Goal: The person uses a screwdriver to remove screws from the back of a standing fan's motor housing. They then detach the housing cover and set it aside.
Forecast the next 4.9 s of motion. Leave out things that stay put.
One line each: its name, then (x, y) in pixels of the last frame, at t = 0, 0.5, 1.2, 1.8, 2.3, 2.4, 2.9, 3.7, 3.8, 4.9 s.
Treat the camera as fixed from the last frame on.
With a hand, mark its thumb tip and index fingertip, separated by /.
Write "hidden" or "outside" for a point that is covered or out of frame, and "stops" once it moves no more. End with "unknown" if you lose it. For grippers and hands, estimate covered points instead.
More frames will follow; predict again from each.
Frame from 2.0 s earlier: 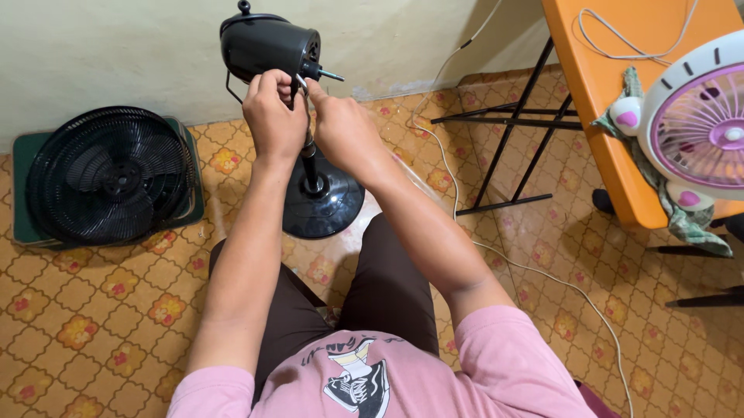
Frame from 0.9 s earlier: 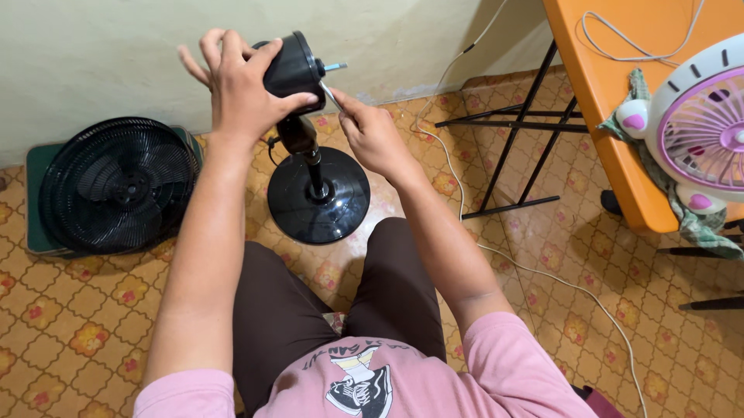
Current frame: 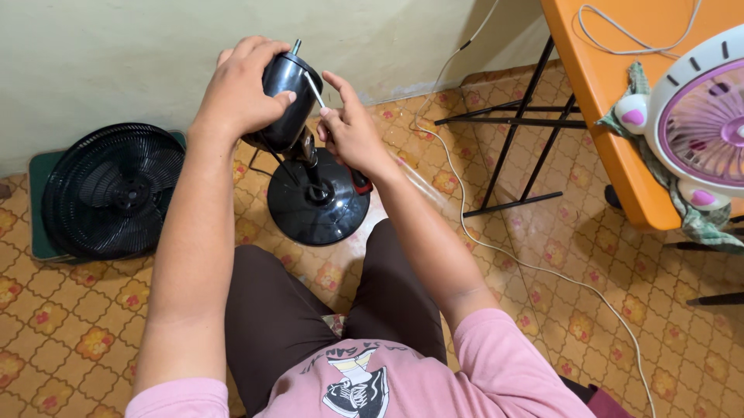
black standing fan motor head: (286, 102) (286, 106) (293, 105) (293, 107) (285, 112) stops
red and black handled screwdriver: (323, 107) (320, 125) (335, 130) (321, 131) (321, 122) (321, 122) (318, 93) (318, 88) stops
left hand: (289, 99)/(286, 45) (291, 103)/(295, 55) (299, 109)/(298, 59) (301, 113)/(301, 60) (296, 81)/(292, 57) (296, 77)/(291, 57) (299, 76)/(291, 63) (297, 74)/(289, 66) stops
right hand: (324, 111)/(324, 74) (314, 109)/(319, 71) (318, 103)/(318, 67) (310, 96)/(319, 58) (310, 95)/(315, 59) (310, 93)/(314, 56) (314, 93)/(311, 63) (317, 91)/(309, 66) (319, 92)/(312, 66) (305, 74)/(310, 73)

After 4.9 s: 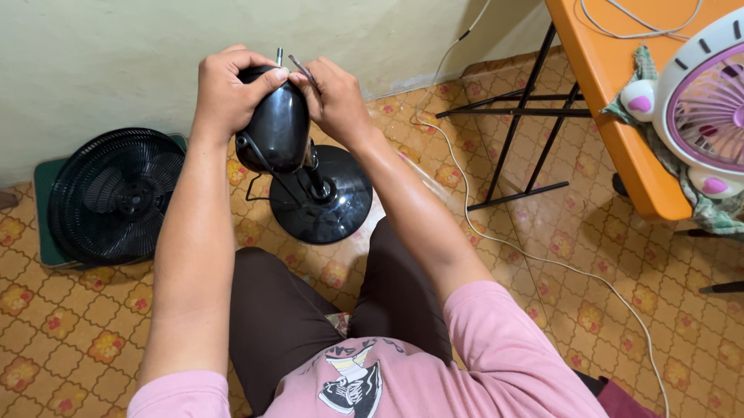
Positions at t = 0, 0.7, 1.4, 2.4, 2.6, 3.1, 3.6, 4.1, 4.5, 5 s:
black standing fan motor head: (277, 120) (276, 119) (267, 113) (254, 72) (259, 61) (268, 56) (287, 57) (278, 55) (273, 55) (266, 55)
red and black handled screwdriver: (314, 85) (319, 78) (330, 89) (347, 76) (330, 62) (325, 80) (316, 82) (310, 80) (316, 87) (321, 97)
left hand: (283, 72)/(275, 65) (276, 63)/(271, 62) (267, 84)/(255, 48) (271, 90)/(250, 50) (257, 96)/(248, 56) (262, 88)/(242, 57) (273, 90)/(264, 65) (268, 89)/(259, 72) (268, 92)/(259, 82) (268, 95)/(258, 86)
right hand: (294, 74)/(299, 72) (294, 71)/(303, 74) (302, 84)/(309, 84) (318, 58)/(315, 49) (303, 62)/(300, 36) (291, 90)/(307, 75) (287, 95)/(303, 78) (286, 94)/(305, 80) (289, 100)/(305, 84) (295, 99)/(309, 86)

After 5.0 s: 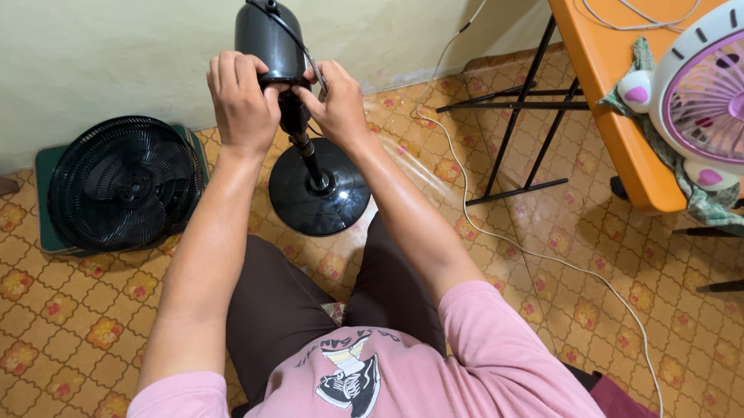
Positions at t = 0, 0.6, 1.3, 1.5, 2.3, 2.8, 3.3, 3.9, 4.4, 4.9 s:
black standing fan motor head: (270, 43) (281, 45) (287, 54) (290, 54) (288, 58) (277, 53) (274, 51) (272, 49) (269, 50) (280, 51)
red and black handled screwdriver: (322, 86) (322, 86) (315, 95) (306, 90) (300, 85) (304, 95) (303, 90) (302, 93) (293, 94) (303, 93)
left hand: (270, 82)/(261, 72) (278, 89)/(271, 67) (287, 105)/(271, 72) (290, 107)/(272, 72) (285, 98)/(269, 72) (286, 96)/(271, 79) (282, 91)/(271, 75) (276, 90)/(270, 77) (272, 88)/(268, 76) (291, 101)/(269, 74)
right hand: (297, 88)/(311, 75) (297, 88)/(308, 75) (314, 96)/(314, 92) (309, 92)/(312, 88) (307, 92)/(306, 83) (314, 106)/(305, 89) (322, 110)/(306, 86) (324, 113)/(302, 85) (315, 120)/(297, 86) (315, 108)/(306, 85)

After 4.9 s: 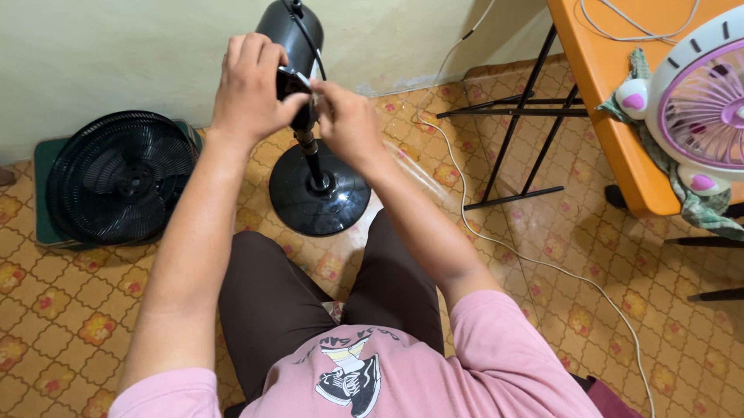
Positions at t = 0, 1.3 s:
black standing fan motor head: (289, 44) (286, 59)
red and black handled screwdriver: (310, 86) (337, 80)
left hand: (297, 94)/(278, 66) (244, 64)/(239, 46)
right hand: (321, 101)/(313, 79) (340, 93)/(328, 69)

